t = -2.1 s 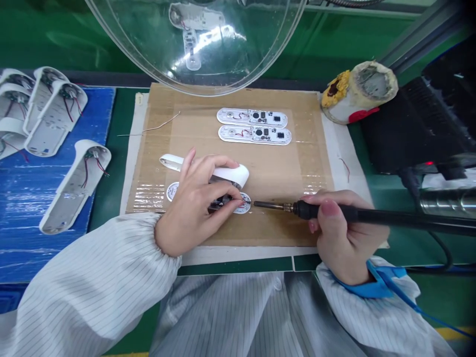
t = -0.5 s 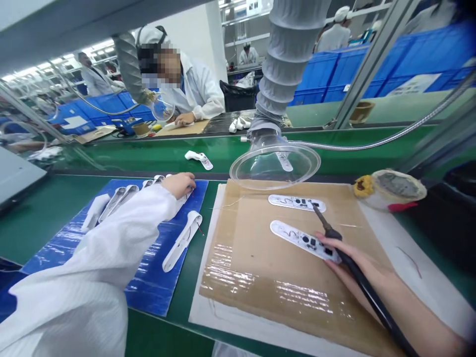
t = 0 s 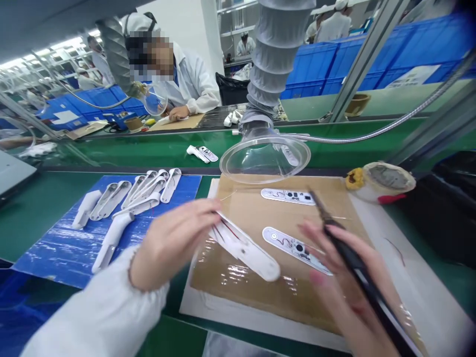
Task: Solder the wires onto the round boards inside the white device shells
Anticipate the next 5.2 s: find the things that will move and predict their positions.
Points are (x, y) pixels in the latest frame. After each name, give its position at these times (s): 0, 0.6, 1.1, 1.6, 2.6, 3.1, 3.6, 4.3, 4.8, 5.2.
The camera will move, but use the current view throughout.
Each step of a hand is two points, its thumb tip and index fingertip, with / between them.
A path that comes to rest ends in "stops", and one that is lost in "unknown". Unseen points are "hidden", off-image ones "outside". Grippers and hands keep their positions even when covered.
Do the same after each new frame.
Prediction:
black soldering iron: hidden (311, 286) (366, 283) (333, 285) (399, 287) (386, 286) (382, 289) (386, 291) (455, 237) (342, 280)
white device shell: (244, 248) (277, 275) (230, 288) (236, 233) (261, 238) (261, 238) (260, 237) (262, 237) stops
white oval plate with circuit board: (296, 249) (296, 249) (296, 249) (261, 270) (265, 260) (265, 261) (264, 261) (264, 261) (266, 257) (266, 262)
left hand: (207, 222)/(220, 216) (252, 250)/(264, 252) (235, 239)/(241, 240) (276, 244)/(274, 246) (288, 258)/(286, 263) (288, 257)/(286, 262) (287, 257)/(286, 263) (287, 257)/(288, 259) (283, 251)/(291, 250) (286, 267)/(298, 265)

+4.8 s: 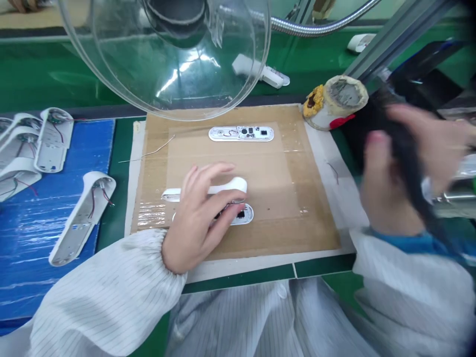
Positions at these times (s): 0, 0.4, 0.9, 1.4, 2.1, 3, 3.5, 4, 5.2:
black soldering iron: (402, 149) (293, 217) (268, 219) (267, 219) (365, 207) (335, 237) (325, 225) (321, 226) hidden
white oval plate with circuit board: (214, 214) (214, 220) (207, 212) (207, 213) (209, 214) (209, 215) (205, 215) stops
left hand: (233, 203)/(242, 199) (235, 222)/(249, 214) (243, 220)/(248, 219) (231, 216)/(236, 214) (235, 216)/(234, 222) (234, 216)/(234, 223) (231, 213)/(234, 218) (231, 214)/(234, 216) (232, 215)/(232, 220)
right hand: (371, 144)/(387, 113) (254, 228)/(269, 182) (238, 226)/(247, 186) (238, 224)/(247, 184) (361, 199)/(346, 184) (331, 224)/(314, 223) (319, 212)/(304, 216) (309, 214)/(296, 218) unknown

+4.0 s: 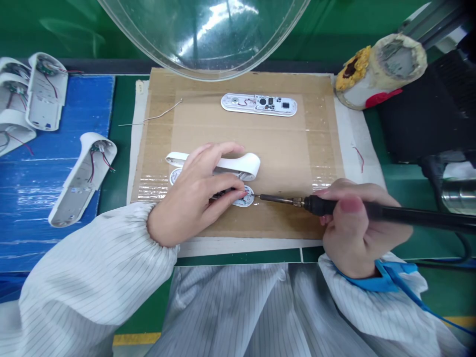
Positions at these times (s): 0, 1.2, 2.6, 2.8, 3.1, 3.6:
black soldering iron: (353, 209) hidden (364, 207) (381, 210) (360, 213) (382, 215)

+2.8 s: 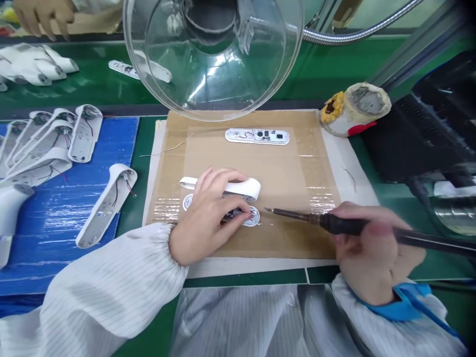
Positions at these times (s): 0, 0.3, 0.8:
black soldering iron: (364, 229) (349, 232) (367, 233)
right hand: (379, 219)/(339, 217) (332, 219)/(313, 221) (368, 219)/(337, 223)

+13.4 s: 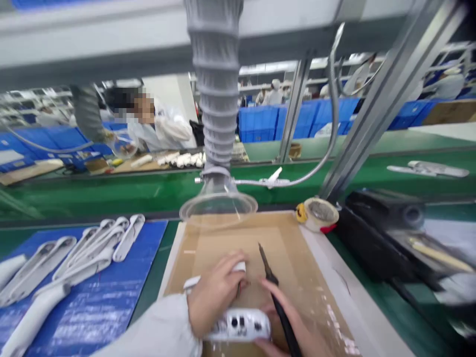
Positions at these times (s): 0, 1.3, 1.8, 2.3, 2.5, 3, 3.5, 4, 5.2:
black soldering iron: hidden (330, 324) (323, 324) (323, 327) (322, 329) (323, 332) (326, 329) (330, 325) (336, 335)
white device shell: (216, 275) (226, 284) stops
left hand: (242, 277)/(250, 285) (249, 304)/(251, 311) (249, 303)/(251, 310) (250, 304)/(251, 311) (249, 304)/(251, 311) (250, 306)/(252, 311) (250, 304)/(252, 310) (250, 303)/(255, 310) (252, 303)/(254, 314)

